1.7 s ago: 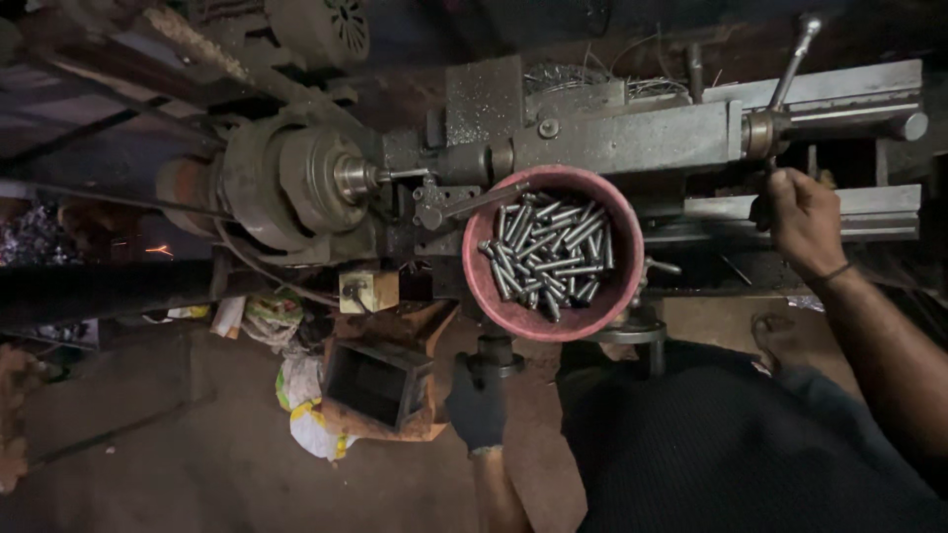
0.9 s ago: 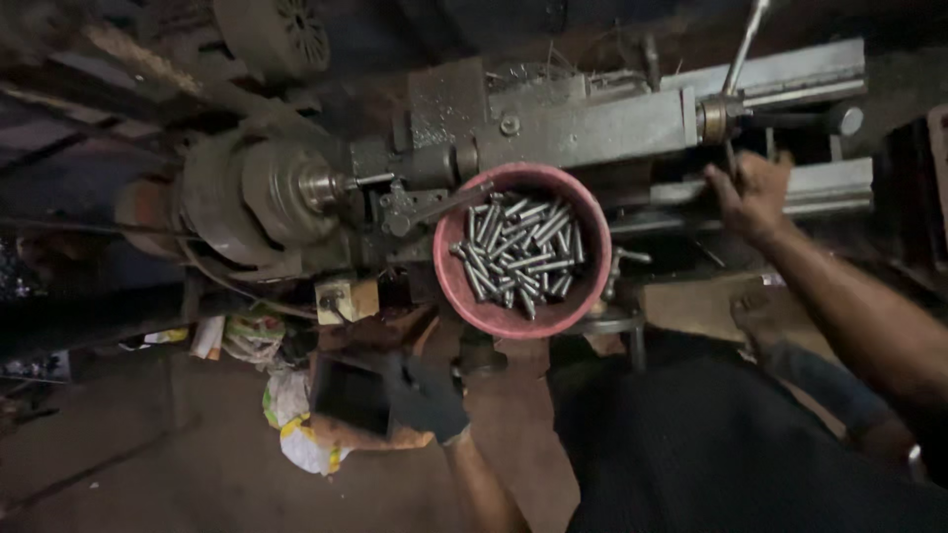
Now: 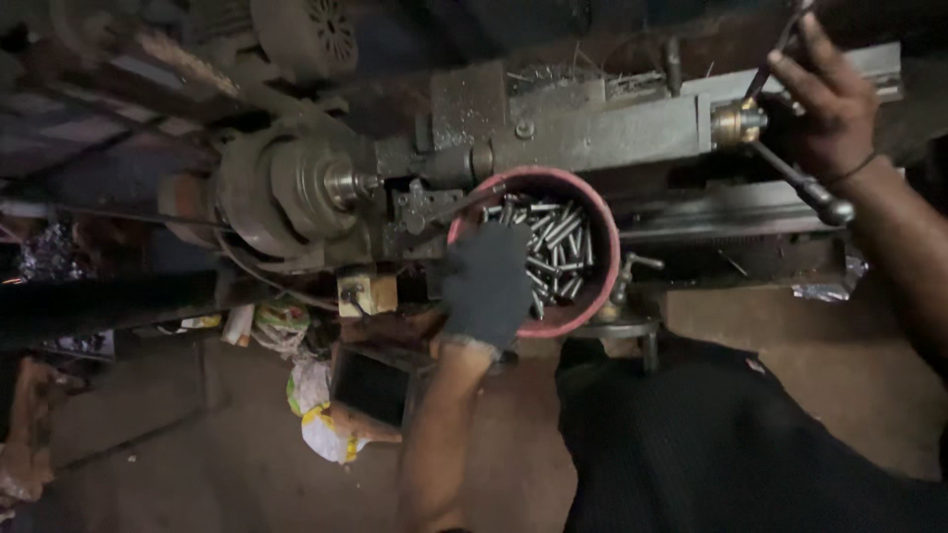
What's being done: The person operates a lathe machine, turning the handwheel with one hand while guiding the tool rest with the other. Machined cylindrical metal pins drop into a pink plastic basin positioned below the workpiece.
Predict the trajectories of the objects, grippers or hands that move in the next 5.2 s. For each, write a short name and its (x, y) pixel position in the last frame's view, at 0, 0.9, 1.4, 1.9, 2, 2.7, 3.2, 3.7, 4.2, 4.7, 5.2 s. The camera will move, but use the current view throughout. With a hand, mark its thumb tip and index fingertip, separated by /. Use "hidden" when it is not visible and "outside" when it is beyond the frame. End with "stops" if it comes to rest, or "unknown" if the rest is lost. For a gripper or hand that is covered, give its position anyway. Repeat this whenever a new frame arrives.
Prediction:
steel pin: hidden hidden hidden hidden hidden hidden hidden hidden hidden (304, 220) (337, 205)
left hand: (507, 259)/(517, 245) (394, 188)/(400, 180) (397, 183)/(402, 169) (464, 374)/(455, 367) (503, 417)/(493, 405) (500, 366)/(472, 357) (513, 369)/(492, 362) (453, 329)/(440, 319) (506, 267)/(505, 261) (344, 222)/(330, 202) (388, 183)/(396, 177)
right hand: (762, 91)/(771, 55) (733, 132)/(738, 94) (795, 167)/(792, 169) (744, 169)/(743, 197) (745, 169)/(736, 186) (747, 170)/(736, 180) (733, 176)/(747, 192) (808, 42)/outside (760, 92)/(784, 39) (755, 123)/(745, 89) (746, 142)/(750, 103)

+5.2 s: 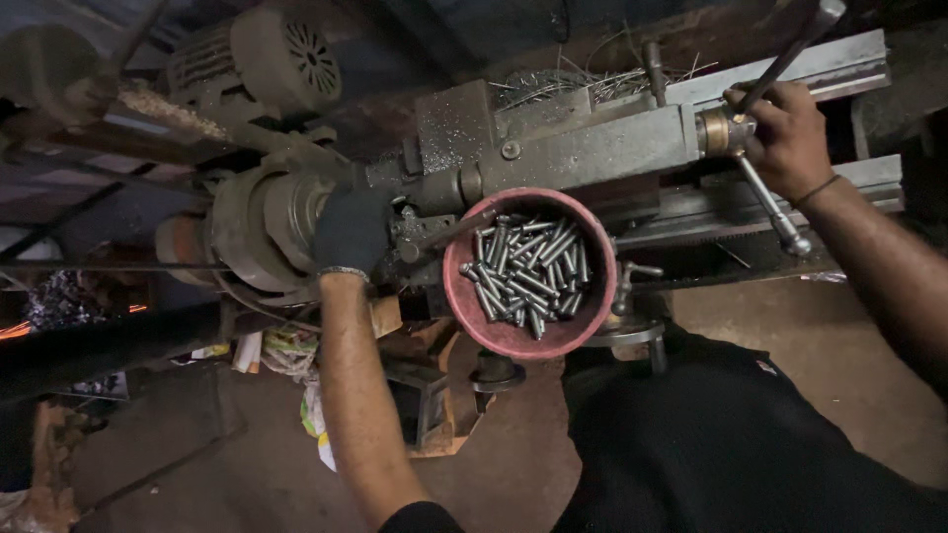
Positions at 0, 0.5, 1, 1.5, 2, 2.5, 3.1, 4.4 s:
steel pin: (331, 232) (359, 216) (383, 202) (383, 202) (383, 202) (383, 202) hidden hidden
left hand: (379, 207)/(387, 200) (380, 206)/(391, 192) (456, 374)/(446, 355) (477, 387)/(467, 374) (473, 372)/(464, 374) (459, 377)/(437, 379) (527, 295)/(533, 282) (373, 210)/(386, 200)
right hand: (734, 135)/(734, 96) (833, 135)/(815, 182) (741, 170)/(734, 206) (739, 171)/(726, 206) (723, 194)/(736, 221) (742, 43)/outside (761, 96)/(785, 47) (724, 144)/(728, 103)

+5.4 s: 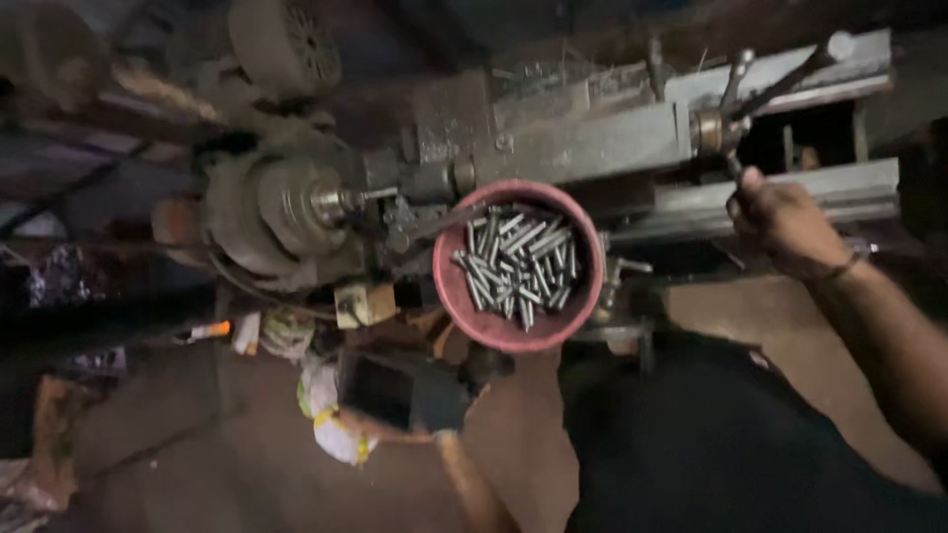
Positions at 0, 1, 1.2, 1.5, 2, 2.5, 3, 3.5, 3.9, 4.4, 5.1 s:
spoked tailstock handwheel: (726, 130) (737, 119) (737, 120) (737, 117) (735, 120) (737, 129) (735, 126) (737, 112) (740, 111) (744, 120) (735, 117)
left hand: (456, 368)/(442, 355) (458, 386)/(441, 387) (495, 372)/(473, 372) (462, 368)/(435, 367) (361, 232)/(359, 219) (378, 196)/(381, 198) (368, 230)/(361, 217) (491, 381)/(480, 367) (471, 380)/(455, 367) (482, 357)/(452, 354) (424, 333)/(413, 330)
right hand: (748, 170)/(744, 220) (756, 165)/(738, 211) (734, 185)/(744, 216) (706, 156)/(722, 156) (754, 79)/(753, 36) (739, 140)/(732, 114) (739, 157)/(734, 154) (743, 137)/(732, 161) (744, 141)/(740, 167) (734, 153)/(737, 177) (819, 32)/(851, 3)

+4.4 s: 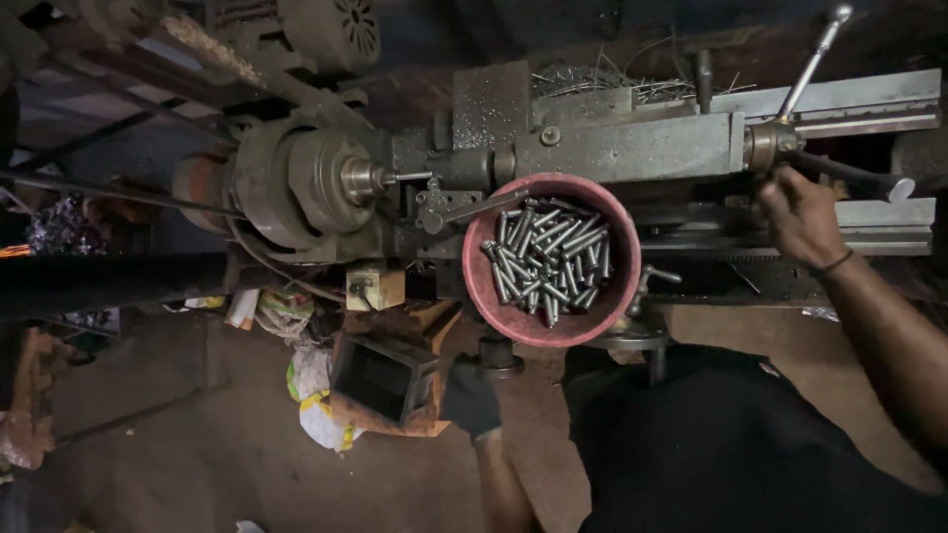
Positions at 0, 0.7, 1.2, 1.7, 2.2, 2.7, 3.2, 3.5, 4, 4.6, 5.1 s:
spoked tailstock handwheel: (779, 145) (774, 140) (755, 143) (754, 150) (761, 154) (764, 160) (767, 157) (765, 150) (771, 138) (771, 140) (779, 144)
steel pin: hidden hidden hidden (446, 228) hidden hidden hidden (411, 173) stops
left hand: (485, 354)/(455, 348) (436, 322)/(425, 318) (516, 237)/(504, 201) (424, 232)/(422, 222) (391, 150)/(378, 151) (404, 183)/(406, 177) (416, 181)/(410, 171) (395, 246)/(381, 232) (483, 402)/(479, 397) (505, 371)/(480, 359) (511, 365)/(483, 354)
right hand: (765, 177)/(765, 202) (870, 63)/(908, 38) (759, 135)/(773, 88) (751, 165)/(759, 146) (756, 174)/(771, 150) (762, 179)/(775, 151) (862, 211)/(851, 208) (766, 180)/(768, 175) (772, 172)/(766, 194) (774, 176)/(767, 194) (745, 189)/(743, 187)

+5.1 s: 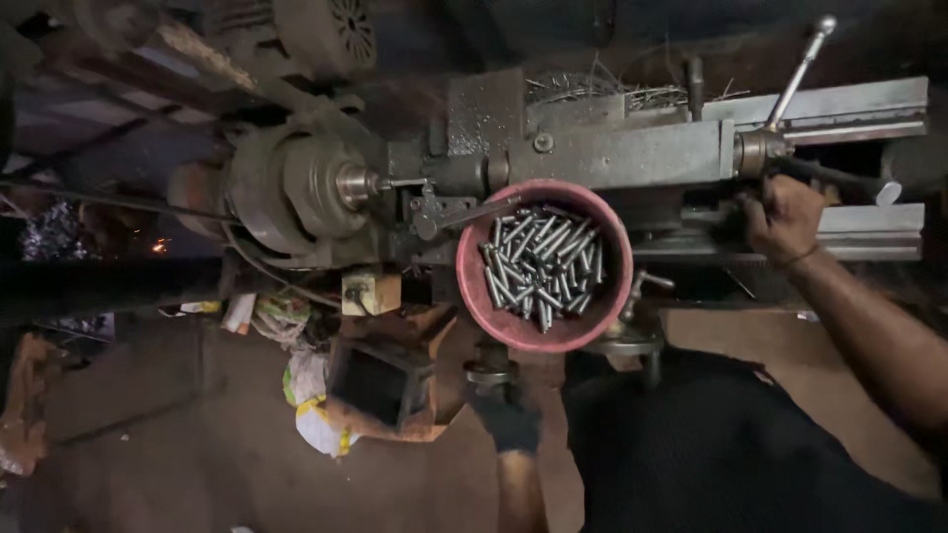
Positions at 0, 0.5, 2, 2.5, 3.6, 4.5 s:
spoked tailstock handwheel: (770, 151) hidden (742, 151) (749, 162) (761, 164) (763, 150)
steel pin: hidden hidden (582, 219) (337, 175) hidden (402, 178)
left hand: (507, 370)/(479, 359) (453, 338)/(434, 335) (560, 231)/(556, 204) (384, 195)/(377, 184) (394, 192)/(404, 189) (462, 375)/(459, 350)

